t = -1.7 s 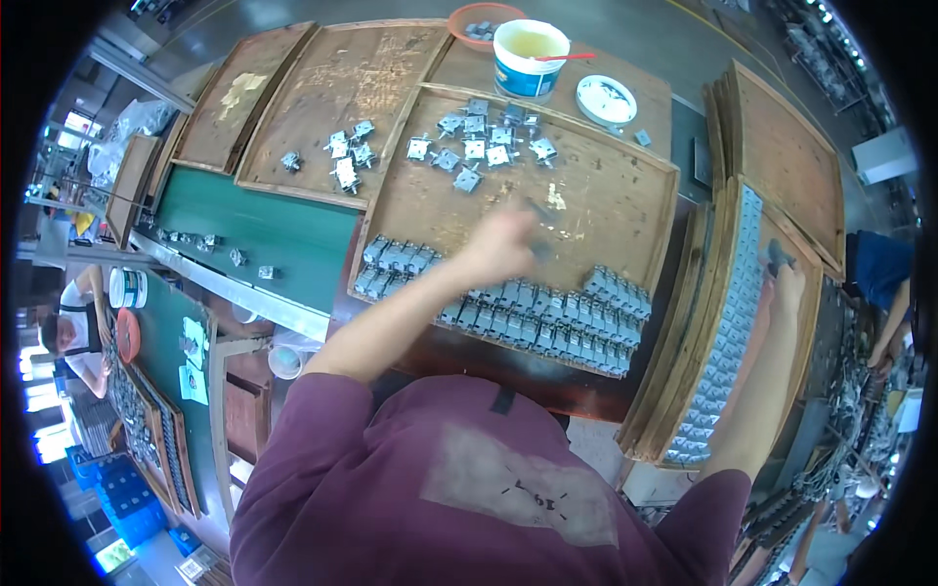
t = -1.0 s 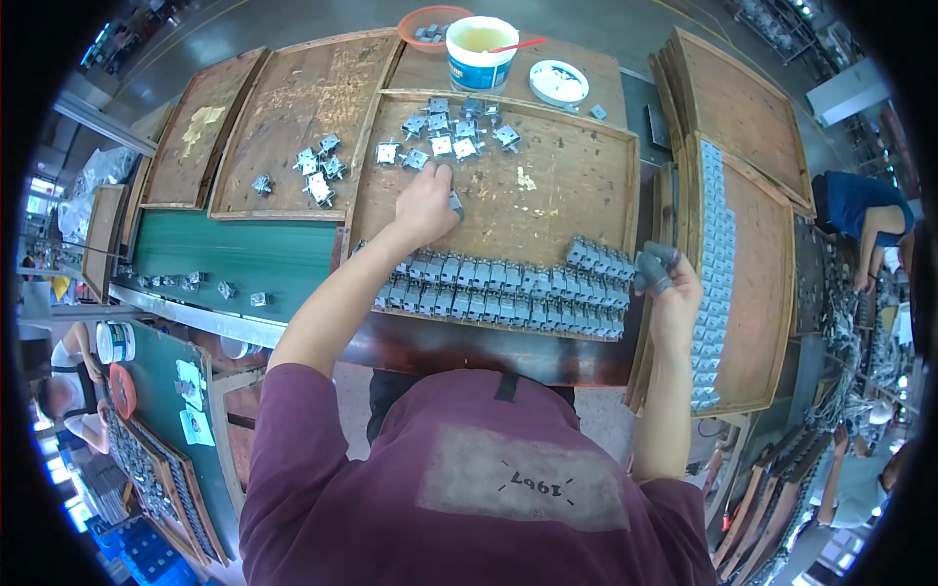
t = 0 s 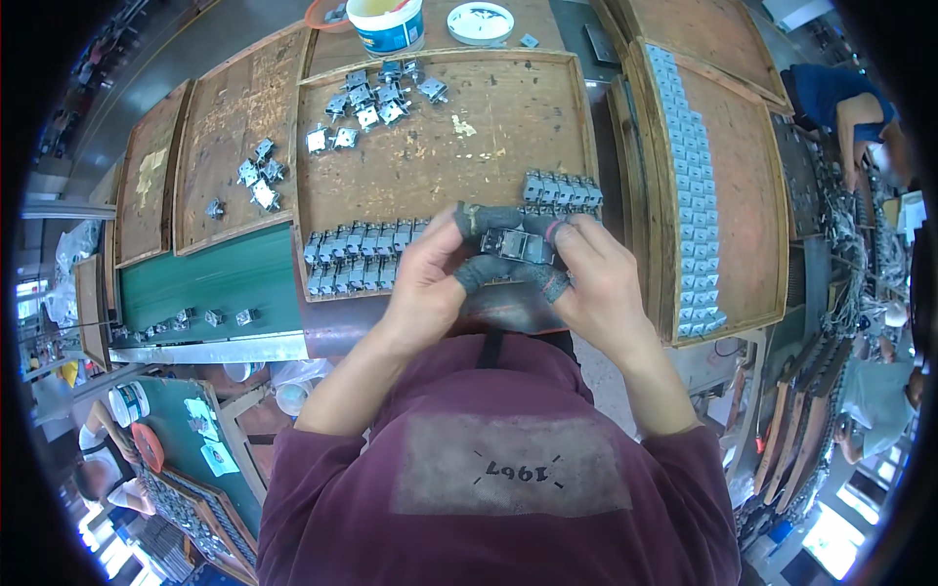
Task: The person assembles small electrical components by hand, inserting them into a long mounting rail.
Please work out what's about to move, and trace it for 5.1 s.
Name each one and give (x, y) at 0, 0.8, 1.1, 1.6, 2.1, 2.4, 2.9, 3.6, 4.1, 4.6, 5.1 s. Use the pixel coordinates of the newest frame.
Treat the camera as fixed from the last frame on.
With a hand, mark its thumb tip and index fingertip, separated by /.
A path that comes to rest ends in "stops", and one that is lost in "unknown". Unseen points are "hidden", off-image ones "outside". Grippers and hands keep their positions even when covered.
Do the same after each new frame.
small metal switch body: (510, 245) (528, 224) (539, 230) (548, 228) (539, 219) (544, 238) (541, 221) (517, 188) stops
small metal switch body: (245, 316) (245, 316) (245, 316) (245, 316) (245, 316) (245, 316) (245, 316) (245, 316) (274, 307) (444, 248) (513, 233)
grey metal switch cover: (538, 251) (550, 231) (557, 236) (567, 235) (554, 226) (558, 248) (545, 226) hidden hidden hidden hidden
grey metal switch cover: hidden hidden hidden hidden hidden hidden hidden hidden (639, 161) (514, 245) (525, 237)
left hand: (499, 265)/(508, 216) (513, 253)/(527, 197) (526, 251)/(539, 208) (536, 246)/(548, 206) (544, 257)/(549, 200) (560, 271)/(561, 192) (541, 248)/(556, 197) (455, 214)/(460, 188) (280, 303)/(271, 297) (446, 270)/(449, 222) (503, 281)/(506, 206)
right hand: (541, 265)/(547, 233) (557, 252)/(560, 225) (566, 255)/(569, 228) (575, 255)/(580, 228) (579, 248)/(575, 222) (551, 266)/(573, 231) (583, 251)/(601, 238) (713, 121)/(715, 125) (637, 158)/(632, 135) (510, 264)/(522, 225) (527, 254)/(537, 230)

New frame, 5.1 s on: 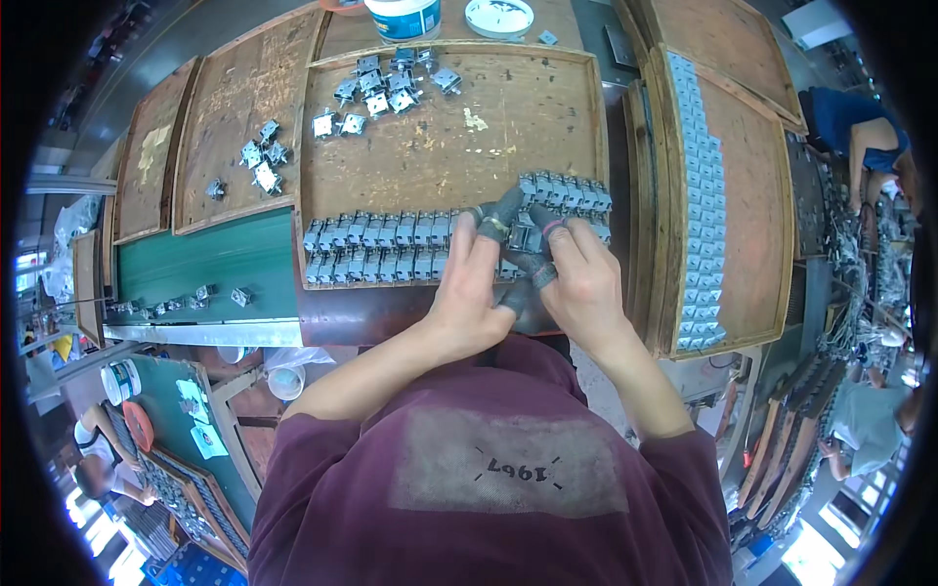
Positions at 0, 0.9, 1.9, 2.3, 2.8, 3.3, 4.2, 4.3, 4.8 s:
small metal switch body: (520, 236) (492, 175) (509, 190) stops
small metal switch body: (240, 296) (240, 296) (257, 291) (290, 263) (465, 275) (497, 259) (530, 268) (533, 266) (482, 188)
grey metal switch cover: (532, 240) (489, 186) hidden hidden hidden hidden hidden hidden hidden
grey metal switch cover: hidden hidden (665, 172) (520, 229) (501, 272) (513, 259) (541, 274) (543, 271) (480, 197)
left hand: (506, 283)/(515, 207) (476, 195)/(488, 161) (264, 287)/(250, 288) (321, 263)/(306, 228) (463, 289)/(473, 238) (478, 289)/(496, 232) (536, 305)/(547, 234) (542, 303)/(554, 230) (475, 209)/(484, 168)
right hand: (532, 257)/(545, 234) (710, 169)/(707, 166) (671, 169)/(667, 147) (515, 232)/(519, 199) (511, 286)/(516, 255) (525, 272)/(529, 244) (510, 302)/(536, 278) (512, 300)/(536, 275) (518, 310)/(525, 279)

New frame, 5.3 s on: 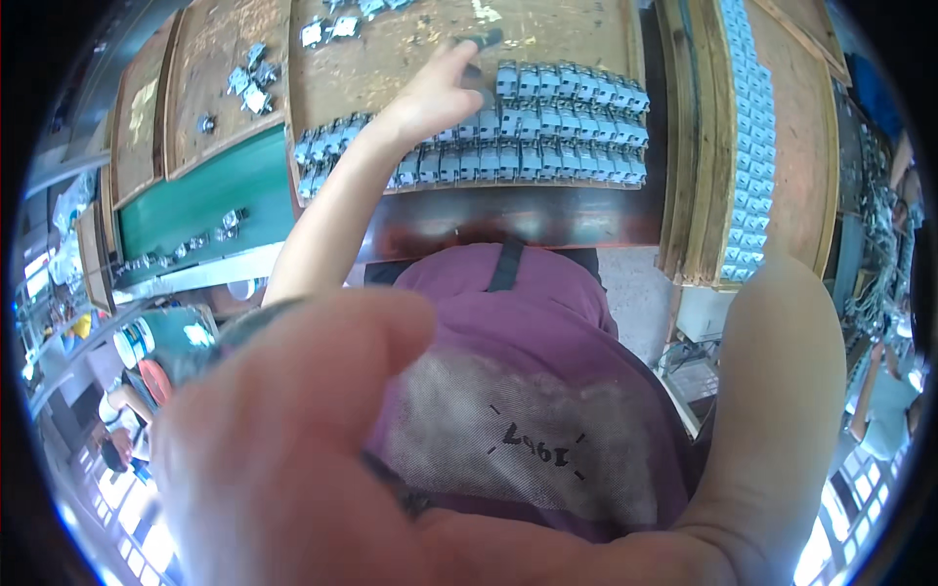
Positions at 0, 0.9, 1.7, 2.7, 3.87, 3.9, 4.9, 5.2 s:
small metal switch body: (232, 218) (230, 226) (241, 178) (395, 98) (522, 141) (525, 139) (527, 131) (559, 158)
grey metal switch cover: hidden hidden (790, 92) (564, 98) (546, 146) (549, 145) (537, 145) (571, 170)
left hand: (454, 95)/(467, 46) (235, 217)/(224, 213) (245, 176)/(240, 161) (424, 117)/(419, 67) (502, 175)/(528, 110) (504, 171)/(526, 108) (520, 168)/(528, 80) (564, 199)/(578, 116)
right hand: (432, 367)/(415, 341) (600, 198)/(582, 168) (789, 82)/(786, 72) (563, 105)/(566, 74) (561, 166)/(560, 140) (561, 163)/(564, 137) (543, 165)/(559, 131) (535, 198)/(561, 174)

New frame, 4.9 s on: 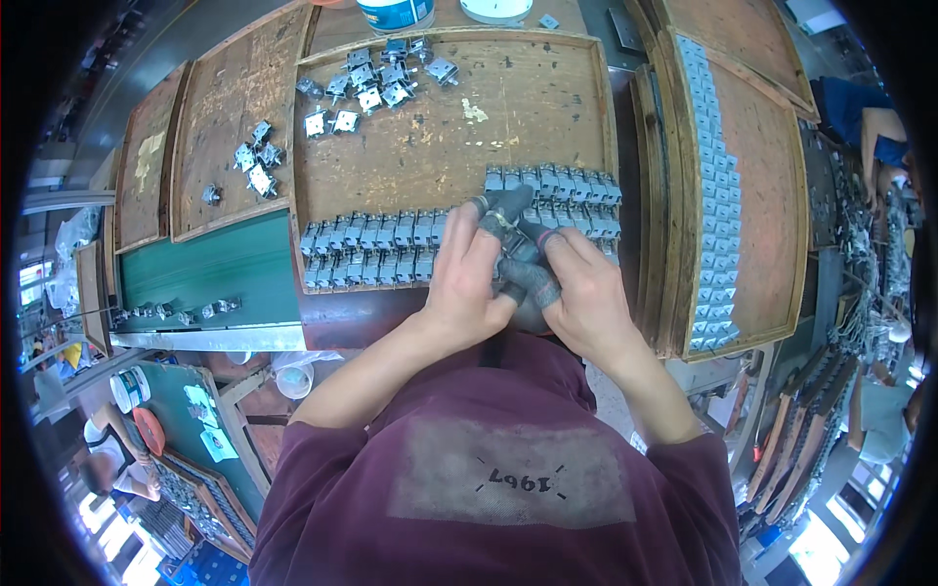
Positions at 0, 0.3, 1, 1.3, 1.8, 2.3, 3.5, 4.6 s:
small metal switch body: (516, 246) (543, 271) (468, 171) (476, 187) (476, 187) (476, 187) (476, 187) hidden
small metal switch body: (261, 179) (261, 179) (261, 179) (261, 179) (264, 173) (258, 184) (499, 263) (445, 189)
grey metal switch cover: (525, 252) (553, 275) (467, 177) hidden hidden hidden hidden hidden
grey metal switch cover: hidden hidden hidden hidden (665, 166) (597, 196) (518, 269) hidden
left hand: (509, 272)/(518, 196) (547, 301)/(560, 230) (451, 187)/(471, 170) (447, 187)/(455, 160) (281, 185)/(262, 191) (283, 186)/(271, 175) (515, 290)/(507, 212) (435, 197)/(444, 176)
right hand: (529, 269)/(544, 238) (522, 302)/(544, 276) (733, 156)/(730, 152) (739, 154)/(737, 156) (665, 158)/(663, 139) (585, 189)/(585, 166) (501, 286)/(524, 253) (745, 166)/(741, 162)

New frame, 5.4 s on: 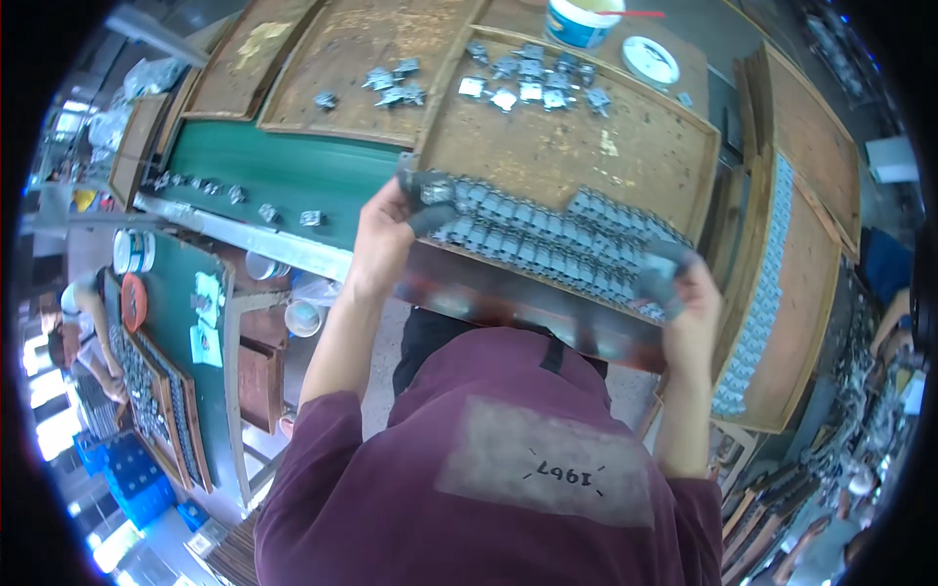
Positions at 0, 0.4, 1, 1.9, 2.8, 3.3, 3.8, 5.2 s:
small metal switch body: (435, 193) (601, 262) (623, 275) (561, 190) (566, 197) (566, 197) (566, 197) hidden
small metal switch body: (311, 218) (311, 218) (311, 218) (311, 218) (390, 197) (607, 275) (611, 278) (550, 186)
grey metal switch cover: (657, 268) (620, 278) (621, 289) (551, 195) hidden hidden hidden hidden
grey metal switch cover: hidden hidden hidden hidden (669, 261) (621, 287) (616, 294) hidden
left hand: (436, 209)/(432, 174) (571, 279)/(604, 240) (609, 305)/(635, 240) (527, 188)/(547, 177) (393, 209)/(396, 185) (588, 289)/(606, 247) (601, 304)/(632, 241) (421, 166)/(429, 145)
right hand: (654, 271)/(660, 246) (618, 294)/(636, 263) (602, 300)/(625, 279) (776, 284)/(772, 281) (670, 266)/(673, 243) (619, 302)/(638, 275) (605, 303)/(631, 274) (797, 314)/(802, 303)

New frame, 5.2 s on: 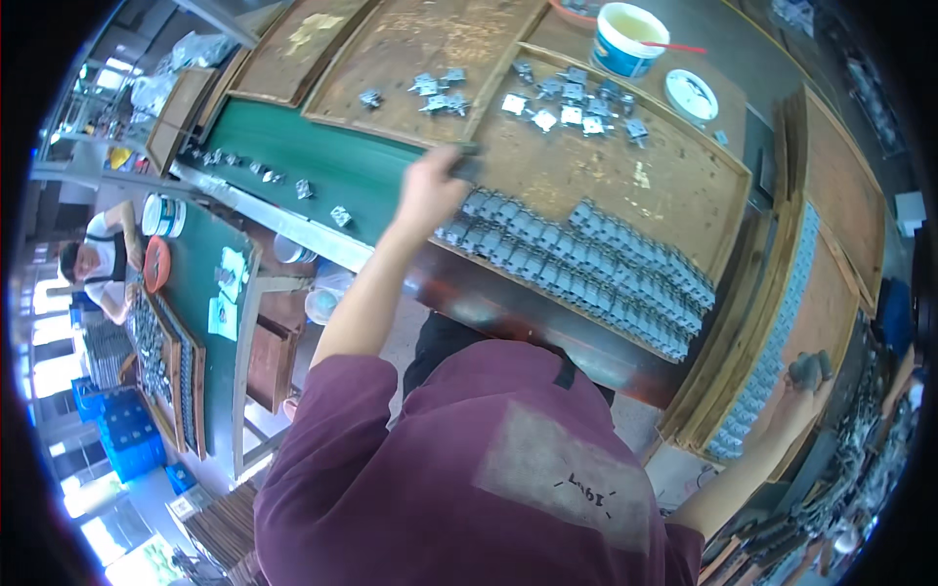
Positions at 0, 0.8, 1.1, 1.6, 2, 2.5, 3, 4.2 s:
small metal switch body: (340, 217) (586, 275) (629, 309) (633, 325) (631, 326) (620, 342) (600, 267) (569, 207)
small metal switch body: (303, 189) (303, 189) (303, 189) (303, 189) (303, 189) (303, 189) (303, 189) (330, 200)
grey metal switch cover: (805, 372) (624, 306) (635, 316) (636, 332) (641, 337) (637, 362) hidden hidden
left hand: (457, 176)/(467, 156) (566, 290)/(587, 249) (602, 318)/(634, 290) (621, 346)/(651, 291) (628, 351)/(658, 301) (636, 389)/(667, 338) (608, 298)/(637, 261) (336, 202)/(325, 194)
right hand: (806, 364)/(812, 353) (611, 319)/(639, 292) (633, 330)/(653, 314) (615, 334)/(647, 305) (620, 334)/(653, 314) (617, 371)/(634, 337) (691, 340)/(698, 328) (790, 347)/(796, 328)

